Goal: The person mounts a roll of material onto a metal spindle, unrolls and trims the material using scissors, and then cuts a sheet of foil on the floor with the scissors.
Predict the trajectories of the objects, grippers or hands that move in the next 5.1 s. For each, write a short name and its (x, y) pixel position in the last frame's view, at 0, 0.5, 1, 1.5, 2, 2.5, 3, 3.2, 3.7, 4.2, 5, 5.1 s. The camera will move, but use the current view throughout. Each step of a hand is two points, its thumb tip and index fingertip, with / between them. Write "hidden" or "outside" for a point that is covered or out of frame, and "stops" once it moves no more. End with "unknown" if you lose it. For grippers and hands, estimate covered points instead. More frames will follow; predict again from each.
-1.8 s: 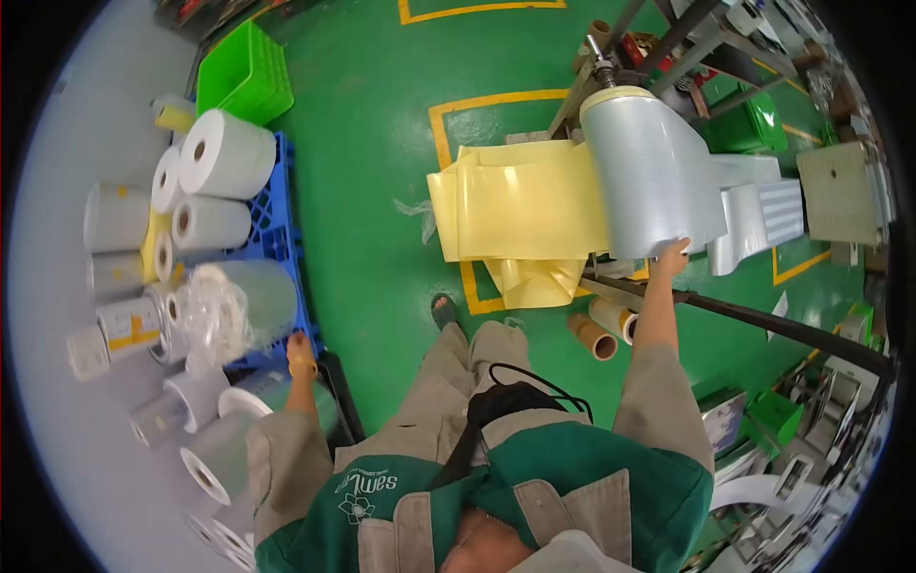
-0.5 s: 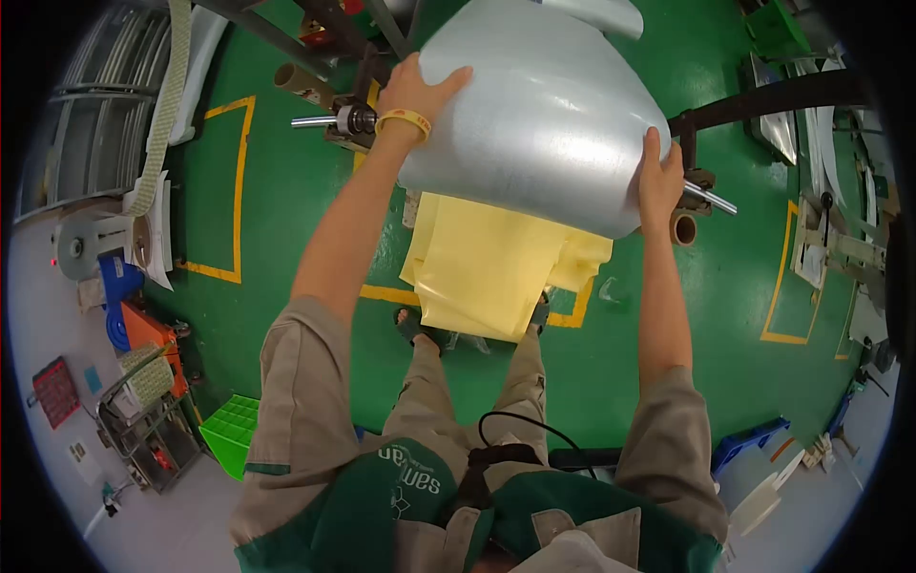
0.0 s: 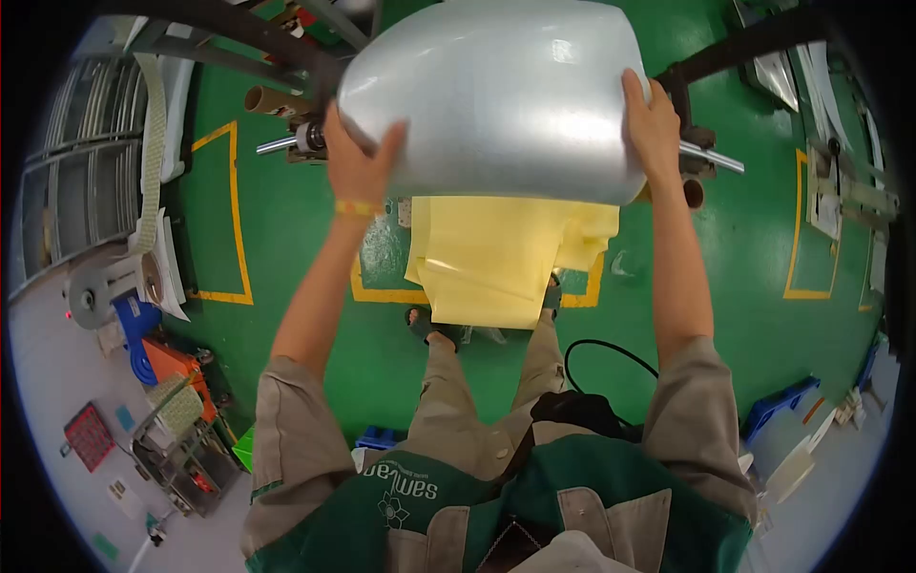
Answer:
large roll of silver foil with yellow backing: (494, 107) (498, 120) (517, 117) (512, 116) (556, 116) (532, 109) (528, 99) (526, 97) (490, 113) (482, 108) (483, 113) (476, 106)
left hand: (401, 127)/(340, 99) (394, 59)/(372, 58) (402, 55)/(387, 54) (391, 45)/(370, 54) (389, 120)/(348, 106) (399, 84)/(338, 88) (404, 109)/(344, 94) (415, 59)/(359, 53) (379, 60)/(355, 54) (369, 67)/(346, 59) (377, 58)/(360, 54) (367, 79)/(349, 65)
right hand: (628, 73)/(646, 79) (613, 193)/(621, 184) (589, 138)/(584, 139) (589, 169)/(586, 177) (647, 148)/(656, 131) (645, 129)/(659, 105) (655, 128)/(666, 102) (651, 87)/(648, 78) (643, 79)/(641, 88) (642, 82)/(639, 88) (626, 51)/(625, 73) (630, 76)/(633, 87)

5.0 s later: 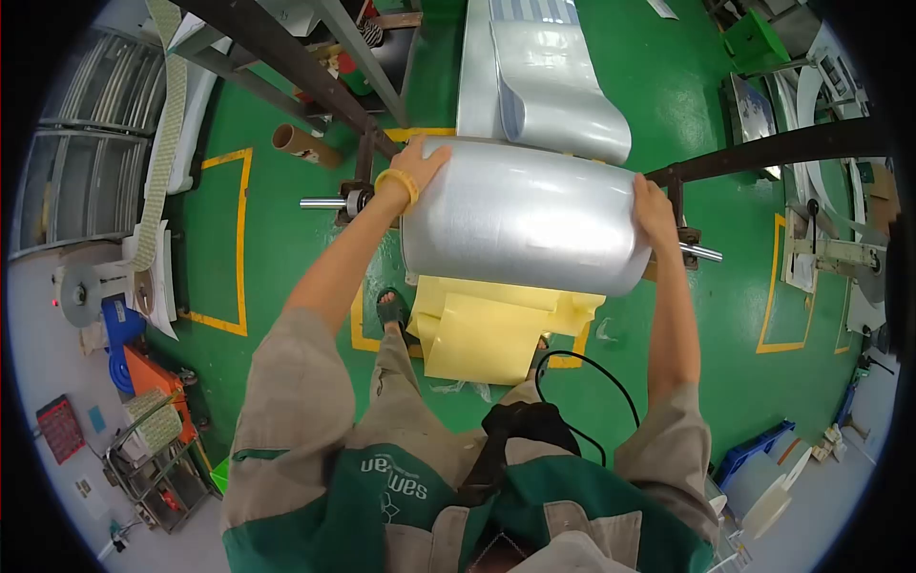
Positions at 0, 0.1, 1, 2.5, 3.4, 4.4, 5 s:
left hand: (441, 150)/(420, 137) (437, 173)/(415, 150) (440, 143)/(430, 134) (432, 160)/(425, 142) (433, 160)/(412, 141) (439, 213)/(404, 184) (438, 180)/(408, 152)
right hand: (644, 177)/(639, 190) (645, 201)/(644, 204) (643, 170)/(639, 183) (647, 192)/(644, 197) (645, 183)/(645, 184) (649, 251)/(647, 239) (656, 214)/(654, 205)

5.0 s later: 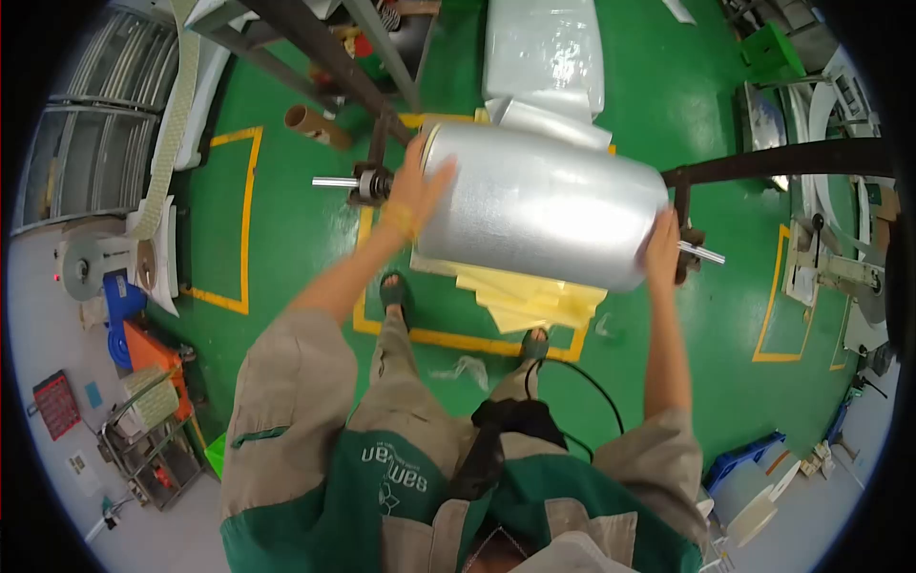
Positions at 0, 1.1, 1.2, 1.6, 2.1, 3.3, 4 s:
large roll of silver foil with yellow backing: (541, 205) (538, 194) (534, 200) (558, 205) (597, 216) (599, 205) (619, 209)
left hand: (455, 166)/(426, 137) (443, 165)/(421, 154) (437, 212)/(412, 190) (450, 170)/(419, 162) (464, 139)/(417, 141) (446, 141)/(400, 145) (452, 168)/(406, 166)
right hand: (663, 213)/(662, 204) (656, 221)/(651, 219) (646, 258)/(652, 245) (659, 231)/(657, 219) (658, 237)/(672, 223) (655, 218)/(662, 204) (649, 263)/(666, 242)

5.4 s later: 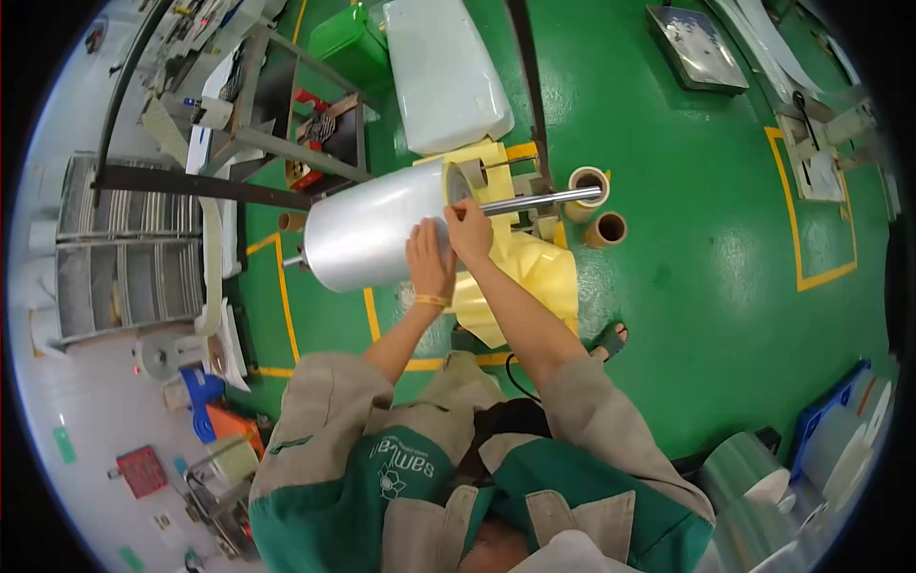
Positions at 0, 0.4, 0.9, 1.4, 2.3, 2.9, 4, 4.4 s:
left hand: (450, 250)/(430, 221) (481, 214)/(442, 202) (470, 197)/(437, 210) (586, 61)/(567, 71) unknown
right hand: (447, 209)/(456, 211) (731, 390)/(720, 396) (831, 232)/(827, 239) unknown

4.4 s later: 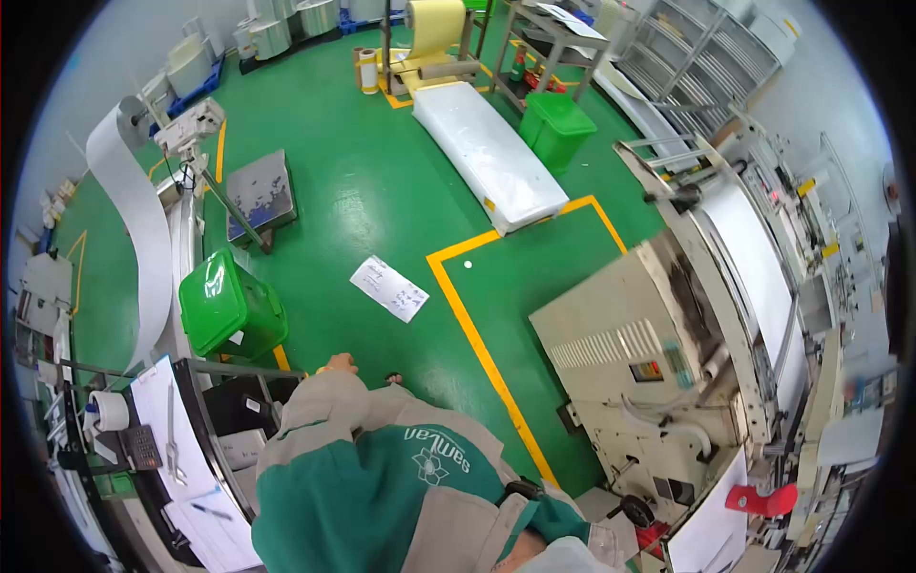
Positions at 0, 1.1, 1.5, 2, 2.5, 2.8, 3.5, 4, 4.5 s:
large metal scissors: hidden (385, 60) (359, 19) outside outside (406, 0) stops
left hand: (354, 366)/(350, 358) (299, 203)/(298, 210) (287, 68)/(286, 70) (269, 86)/(268, 89) (319, 6)/(319, 7) outside outside stops
right hand: outside (387, 58)/(386, 67) (352, 21)/(356, 23) outside/(344, 1) outside outside/(406, 3) stops

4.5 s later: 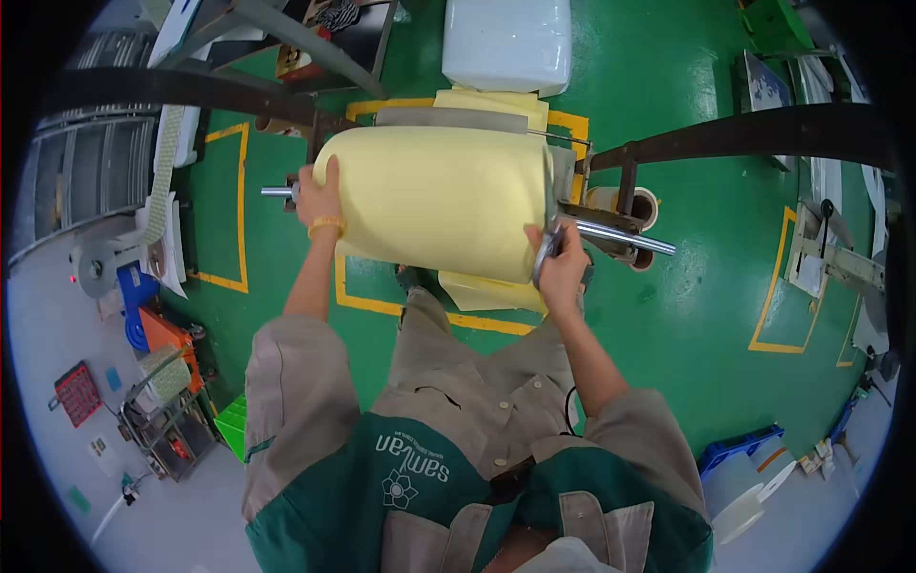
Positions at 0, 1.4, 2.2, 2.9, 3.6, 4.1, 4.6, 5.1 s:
large roll of silver foil with yellow backing: (435, 201) (410, 194) (403, 187) (397, 181) (409, 183) (410, 181) (407, 172) (410, 167)
large metal scissors: (550, 229) (530, 278) (528, 264) (530, 270) (569, 260) (564, 178) (539, 267) (543, 246)
left hand: (336, 161)/(312, 168) (330, 194)/(315, 194) (336, 154)/(321, 163) (332, 87)/(317, 102) (362, 157)/(332, 158) (353, 236)/(315, 213) (366, 148)/(340, 161) (347, 164)/(326, 150)
right hand: (532, 230)/(550, 225) (534, 284)/(544, 271) (535, 271)/(550, 262) (535, 280)/(551, 269) (550, 269)/(559, 253) (552, 173)/(556, 186) (531, 279)/(556, 258) (534, 264)/(558, 250)

